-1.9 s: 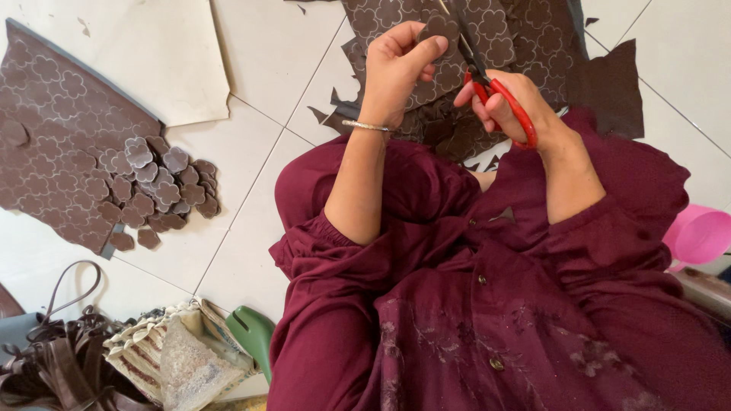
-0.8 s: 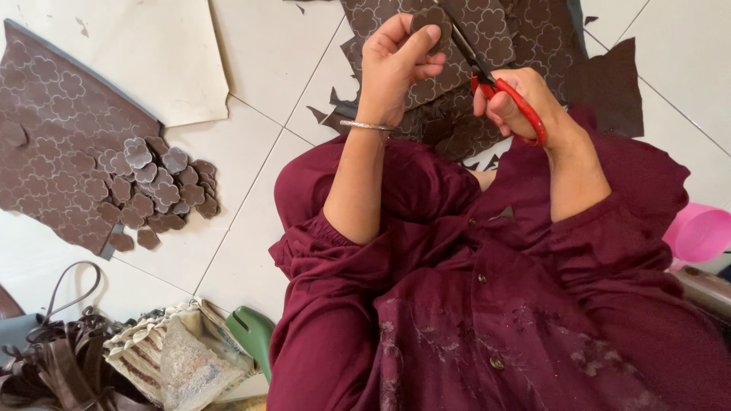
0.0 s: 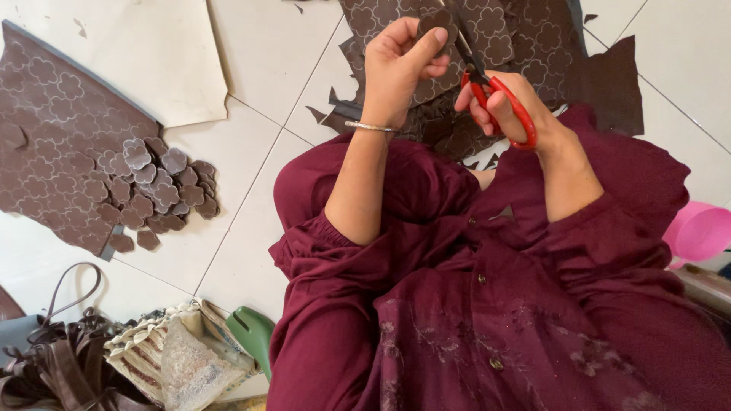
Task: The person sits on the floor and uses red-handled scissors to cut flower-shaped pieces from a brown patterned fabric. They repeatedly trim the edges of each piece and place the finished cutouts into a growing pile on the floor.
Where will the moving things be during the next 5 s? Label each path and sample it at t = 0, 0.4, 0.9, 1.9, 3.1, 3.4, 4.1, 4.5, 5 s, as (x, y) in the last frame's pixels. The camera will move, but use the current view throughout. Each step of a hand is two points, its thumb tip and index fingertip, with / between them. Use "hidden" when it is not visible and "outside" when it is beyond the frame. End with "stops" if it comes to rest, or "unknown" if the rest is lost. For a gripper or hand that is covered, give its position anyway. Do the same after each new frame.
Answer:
red-handled scissors: (480, 78) (482, 77) (483, 77) (496, 59) (469, 75) (530, 38) (575, 24) (582, 16) (565, 17)
brown flower-shaped cutout: (436, 27) (437, 28) (435, 31) (456, 42) (439, 39) (245, 17) hidden hidden hidden
left hand: (439, 31)/(438, 35) (438, 31)/(437, 35) (438, 37)/(437, 39) (451, 55)/(453, 45) (443, 43)/(436, 41) (257, 31)/(246, 22) (272, 1)/outside outside outside
right hand: (499, 93)/(466, 109) (501, 95)/(475, 111) (502, 93)/(466, 107) (472, 80)/(472, 76) (482, 82)/(455, 104) (566, 32)/(490, 60) (620, 10)/(529, 42) (609, 7)/(528, 38) (566, 15)/(510, 43)

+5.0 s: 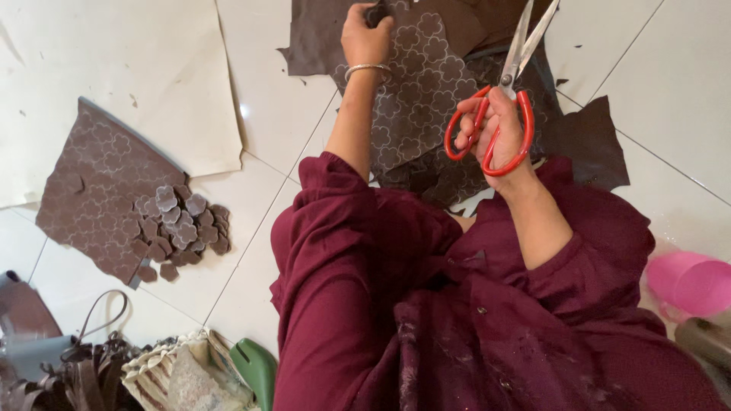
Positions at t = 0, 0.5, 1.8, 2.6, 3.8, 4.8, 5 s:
red-handled scissors: (505, 89) (430, 145) (427, 143) (427, 145) (429, 143) stops
brown flower-shaped cutout: (375, 15) (397, 105) (411, 104) stops
left hand: (394, 3)/outside (394, 113)/(386, 101) (404, 111)/(397, 98) (407, 113)/(399, 99) (407, 113)/(402, 102) stops
right hand: (503, 89)/(464, 110) (423, 161)/(416, 158) (432, 156)/(423, 166) (444, 160)/(424, 174) (445, 154)/(411, 165) (452, 152)/(416, 168) (457, 150)/(433, 173)

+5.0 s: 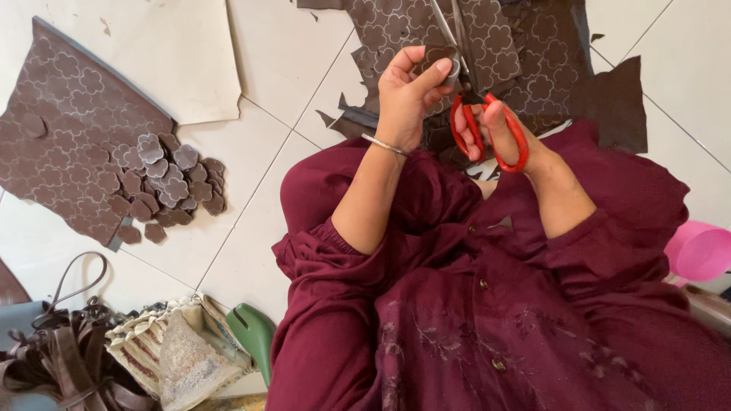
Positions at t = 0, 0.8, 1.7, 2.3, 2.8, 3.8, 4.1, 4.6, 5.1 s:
brown flower-shaped cutout: (441, 62) (426, 52) (437, 53) (426, 46) (423, 45) (433, 45) (426, 45) (416, 44) (429, 43)
left hand: (444, 63)/(438, 53) (432, 54)/(425, 48) (444, 56)/(440, 48) (430, 52)/(426, 43) (429, 49)/(425, 45) (438, 53)/(434, 43) (431, 51)/(427, 45) (417, 42)/(421, 41) (434, 51)/(430, 50)
right hand: (505, 105)/(464, 133) (466, 109)/(455, 107) (486, 115)/(464, 125) (491, 115)/(479, 131) (488, 115)/(461, 124) (486, 114)/(470, 127) (491, 112)/(480, 129) (497, 117)/(488, 131) (494, 116)/(465, 122)

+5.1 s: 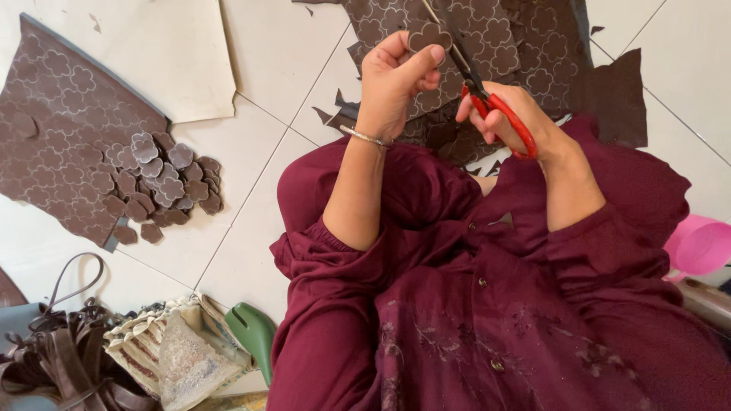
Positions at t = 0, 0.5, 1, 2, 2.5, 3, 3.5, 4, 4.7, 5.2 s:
red-handled scissors: (477, 89) (477, 90) (478, 90) (477, 89) (476, 90) (474, 89) (478, 91) (512, 56) (515, 56) (484, 72)
brown flower-shaped cutout: (429, 39) (431, 42) (426, 39) (433, 44) (435, 47) (433, 49) (431, 48) (457, 69) (466, 87) (431, 46)
left hand: (435, 47)/(430, 46) (439, 52)/(432, 50) (429, 47)/(423, 48) (438, 53)/(434, 51) (442, 55)/(436, 55) (440, 56)/(432, 49) (440, 55)/(433, 47) (457, 74)/(460, 66) (459, 88)/(460, 83) (435, 53)/(431, 45)
right hand: (497, 113)/(466, 119) (497, 111)/(466, 120) (499, 114)/(480, 126) (482, 115)/(460, 111) (494, 113)/(473, 119) (493, 112)/(469, 121) (495, 108)/(481, 125) (482, 80)/(487, 75) (486, 74)/(487, 78) (472, 90)/(458, 87)

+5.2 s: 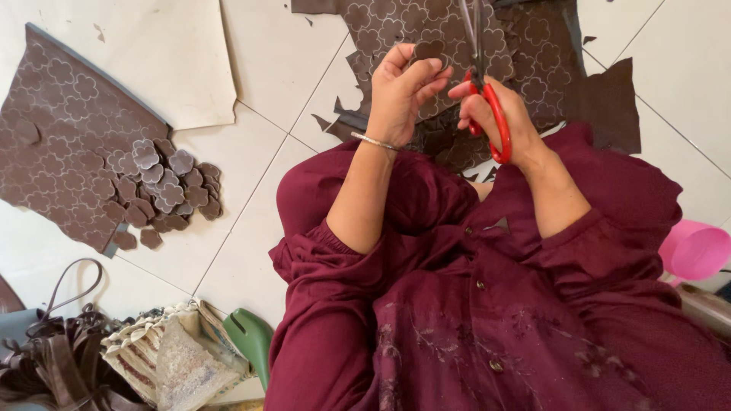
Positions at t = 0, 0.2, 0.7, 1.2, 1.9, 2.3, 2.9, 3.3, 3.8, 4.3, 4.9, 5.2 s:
red-handled scissors: (480, 80) (464, 92) (463, 95) (463, 97) (465, 98) (462, 96) (462, 97) (505, 64) (549, 47) (577, 39) (565, 45) (574, 39)
brown flower-shaped cutout: (428, 55) (430, 53) (432, 54) (434, 56) (435, 57) (436, 58) (430, 58) (257, 48) hidden hidden hidden hidden
brown flower-patterned fabric sheet: (432, 31) (432, 31) (432, 31) (432, 31) (432, 31) (432, 31) (432, 31) (432, 31) (432, 31) (432, 31) (476, 12) (488, 16)
left hand: (433, 61)/(428, 54) (433, 59)/(428, 52) (438, 62)/(432, 55) (437, 62)/(430, 57) (439, 66)/(431, 60) (440, 65)/(431, 60) (435, 66)/(425, 60) (265, 58)/(252, 52) (214, 99)/(164, 87) (417, 43)/outside (423, 23)/outside (418, 55)/(422, 29)
right hand: (469, 98)/(455, 95) (459, 111)/(446, 110) (473, 111)/(450, 122) (480, 115)/(452, 128) (484, 115)/(453, 129) (485, 113)/(443, 123) (482, 114)/(447, 126) (509, 77)/(471, 78) (574, 41)/(506, 53) (594, 31)/(530, 45) (529, 46)/(522, 48) (521, 49)/(530, 44)

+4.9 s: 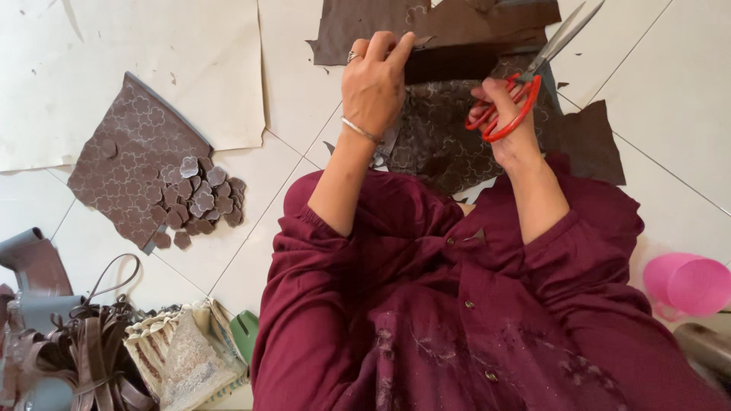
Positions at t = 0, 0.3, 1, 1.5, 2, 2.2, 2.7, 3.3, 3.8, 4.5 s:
red-handled scissors: (523, 80) (528, 74) (570, 69) (575, 68) (555, 64) (492, 84) (516, 80) (522, 74) (546, 70) (533, 75)
brown flower-patterned fabric sheet: (445, 55) (446, 52) (458, 51) (470, 58) (428, 62) (427, 73) (445, 62) (450, 65) (455, 69) (445, 68)
left hand: (394, 59)/(410, 31) (382, 76)/(383, 57) (380, 97)/(372, 87) (405, 109)/(405, 104) (415, 104)/(419, 92) (422, 103)/(425, 88) (342, 99)/(374, 68) (387, 100)/(380, 65) (394, 102)/(395, 100) (377, 89)/(379, 90)
right hand: (492, 80)/(490, 84) (486, 82)/(495, 80) (525, 69)/(543, 66) (531, 66)/(549, 67) (526, 65)/(526, 70) (467, 96)/(472, 90) (487, 90)/(501, 76) (499, 86)/(515, 74) (513, 79)/(536, 69) (497, 78)/(519, 73)

